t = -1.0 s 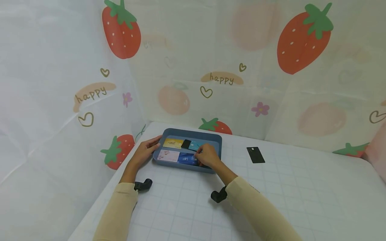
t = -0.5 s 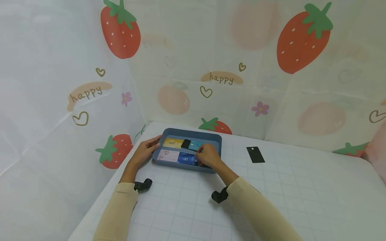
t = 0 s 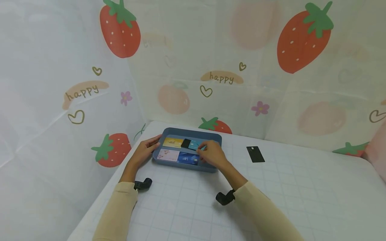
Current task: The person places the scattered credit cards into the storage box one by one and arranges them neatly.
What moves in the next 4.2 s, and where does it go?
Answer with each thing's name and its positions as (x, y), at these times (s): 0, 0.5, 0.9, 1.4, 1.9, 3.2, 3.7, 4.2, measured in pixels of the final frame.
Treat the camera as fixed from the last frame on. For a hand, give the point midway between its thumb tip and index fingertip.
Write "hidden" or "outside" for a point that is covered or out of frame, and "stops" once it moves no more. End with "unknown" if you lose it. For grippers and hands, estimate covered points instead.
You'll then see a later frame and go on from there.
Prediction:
right hand: (195, 149) (202, 149) (208, 150) (214, 149) (219, 148) (240, 144) (248, 148) (252, 152)

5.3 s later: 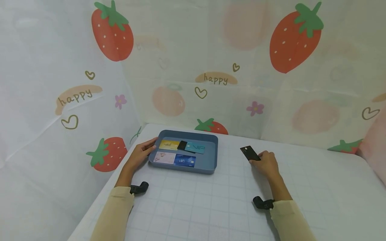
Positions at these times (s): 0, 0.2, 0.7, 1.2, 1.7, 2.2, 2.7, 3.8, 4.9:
black credit card: (250, 154) (250, 154) (250, 155) (249, 156) (247, 155) (246, 152) (243, 150) (228, 149) (216, 152)
right hand: (249, 157) (249, 157) (250, 156) (251, 155) (248, 153) (247, 149) (244, 146) (231, 145) (219, 147)

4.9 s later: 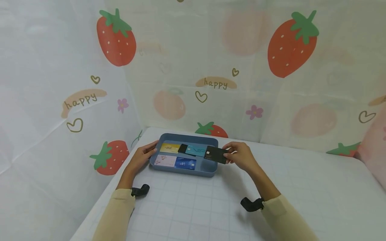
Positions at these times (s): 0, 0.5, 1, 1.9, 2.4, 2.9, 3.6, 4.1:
black credit card: (216, 155) (209, 157) (203, 161) (200, 164) stops
right hand: (219, 150) (212, 151) (205, 155) (202, 157) (201, 158) (202, 157) stops

